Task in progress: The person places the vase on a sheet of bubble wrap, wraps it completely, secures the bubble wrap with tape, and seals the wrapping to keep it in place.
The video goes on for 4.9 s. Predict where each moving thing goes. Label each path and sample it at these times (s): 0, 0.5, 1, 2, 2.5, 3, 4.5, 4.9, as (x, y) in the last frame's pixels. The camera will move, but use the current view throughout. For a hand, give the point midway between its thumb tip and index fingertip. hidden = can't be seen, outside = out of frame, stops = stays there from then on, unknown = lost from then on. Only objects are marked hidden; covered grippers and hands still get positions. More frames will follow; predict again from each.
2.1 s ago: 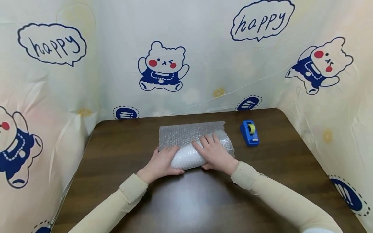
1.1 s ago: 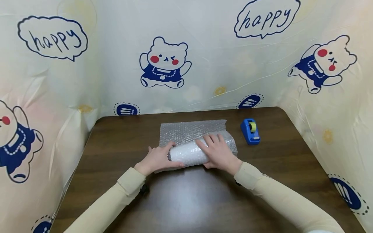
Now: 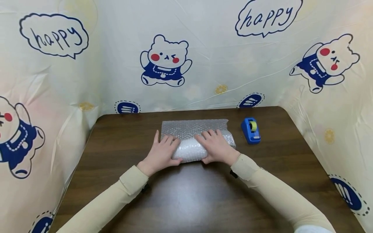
bubble wrap sheet: (195, 140) (195, 141) (195, 141) (195, 144) (195, 143) (196, 145) (196, 147) (197, 148)
left hand: (176, 151) (178, 153) (176, 152) (176, 156) (177, 156) (176, 157) (175, 149) (172, 144)

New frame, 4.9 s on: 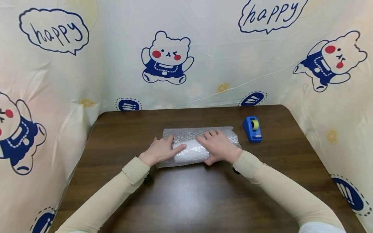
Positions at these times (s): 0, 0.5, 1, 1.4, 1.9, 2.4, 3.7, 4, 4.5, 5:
left hand: (173, 142) (172, 140) (176, 140) (184, 151) (184, 149) (184, 153) (185, 155) (185, 153) (185, 151) (184, 149)

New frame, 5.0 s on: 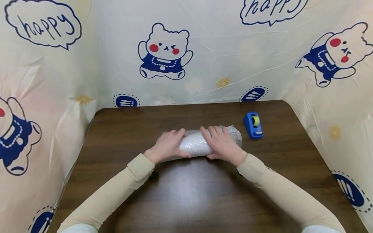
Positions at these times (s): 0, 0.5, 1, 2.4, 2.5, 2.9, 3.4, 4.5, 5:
right hand: (198, 144) (199, 143) (198, 141) (197, 138) (196, 140) (195, 140) (195, 145) (195, 139) (195, 137)

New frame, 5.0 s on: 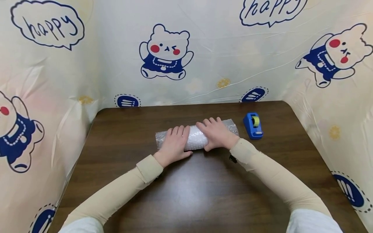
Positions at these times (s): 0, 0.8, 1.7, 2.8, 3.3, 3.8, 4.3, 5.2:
right hand: (195, 136) (196, 143) (196, 141) (196, 145) (195, 141) (194, 140) (193, 146) (194, 141)

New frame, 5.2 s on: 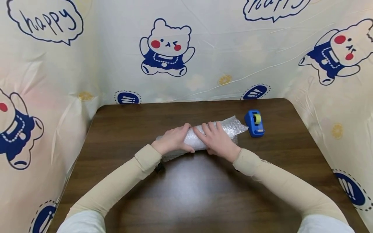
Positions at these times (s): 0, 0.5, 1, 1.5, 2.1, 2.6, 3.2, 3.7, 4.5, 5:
right hand: (195, 139) (196, 134) (198, 135) (197, 135) (198, 135) (198, 135) (198, 136) (215, 122) (256, 126) (256, 128)

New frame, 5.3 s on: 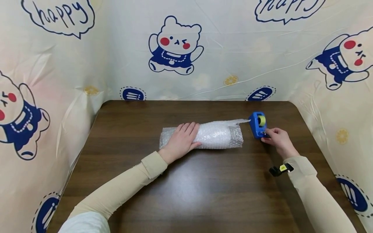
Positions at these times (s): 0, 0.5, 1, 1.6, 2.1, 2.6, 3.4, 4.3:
strip of clear tape: (265, 131) (266, 135) (264, 139) (264, 136) (265, 134) (269, 135) (264, 133) (262, 141)
right hand: (260, 131) (262, 139) (261, 145) (260, 139) (262, 138) (268, 137) (262, 133) (259, 141)

